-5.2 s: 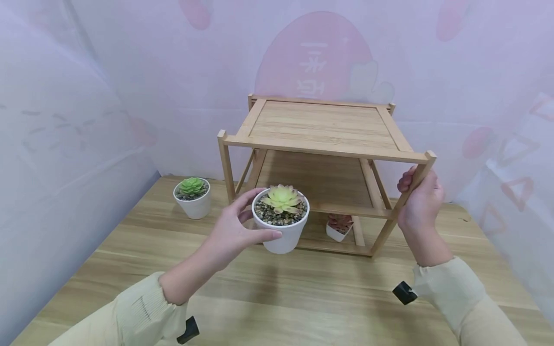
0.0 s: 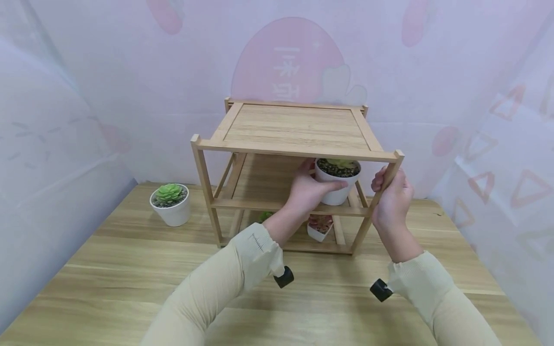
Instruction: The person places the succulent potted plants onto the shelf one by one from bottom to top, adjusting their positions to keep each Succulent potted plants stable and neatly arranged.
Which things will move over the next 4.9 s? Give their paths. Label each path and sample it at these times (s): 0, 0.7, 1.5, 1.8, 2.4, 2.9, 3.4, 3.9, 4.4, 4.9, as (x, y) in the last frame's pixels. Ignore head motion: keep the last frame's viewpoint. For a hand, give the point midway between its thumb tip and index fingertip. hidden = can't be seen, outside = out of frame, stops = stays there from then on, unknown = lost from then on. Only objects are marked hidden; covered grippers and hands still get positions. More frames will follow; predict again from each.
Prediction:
left hand: (325, 167) (314, 170) (287, 171) (276, 181) (244, 202) (221, 213) (202, 218) (179, 211) (160, 206) (152, 203)

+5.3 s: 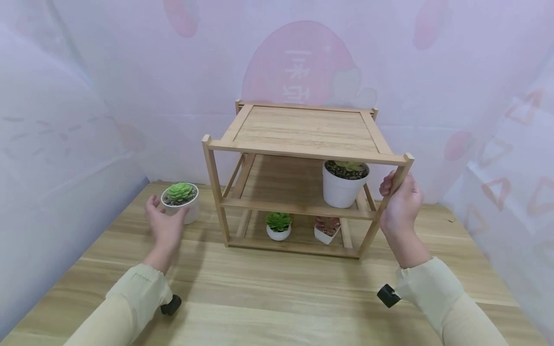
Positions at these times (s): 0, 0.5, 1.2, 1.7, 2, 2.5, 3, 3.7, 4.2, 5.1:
green succulent in tall white pot: (181, 203) (181, 202) (180, 201) (181, 201) (181, 201) (179, 199) (176, 200) (174, 201) (175, 203) (167, 206)

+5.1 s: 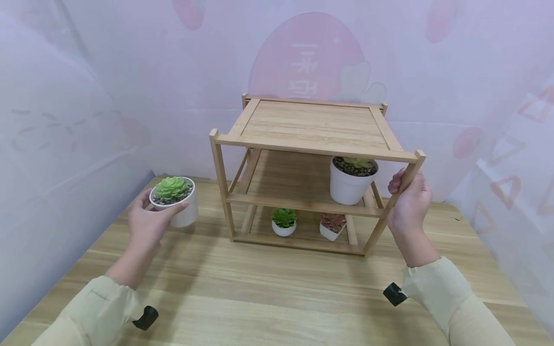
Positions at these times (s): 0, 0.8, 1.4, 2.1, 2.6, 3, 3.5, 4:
green succulent in tall white pot: (174, 201) (177, 208) (186, 214) (199, 221) (217, 220) (228, 214) (250, 207) (260, 192)
left hand: (162, 195) (163, 203) (169, 209) (183, 214) (201, 212) (213, 206) (233, 198) (243, 183)

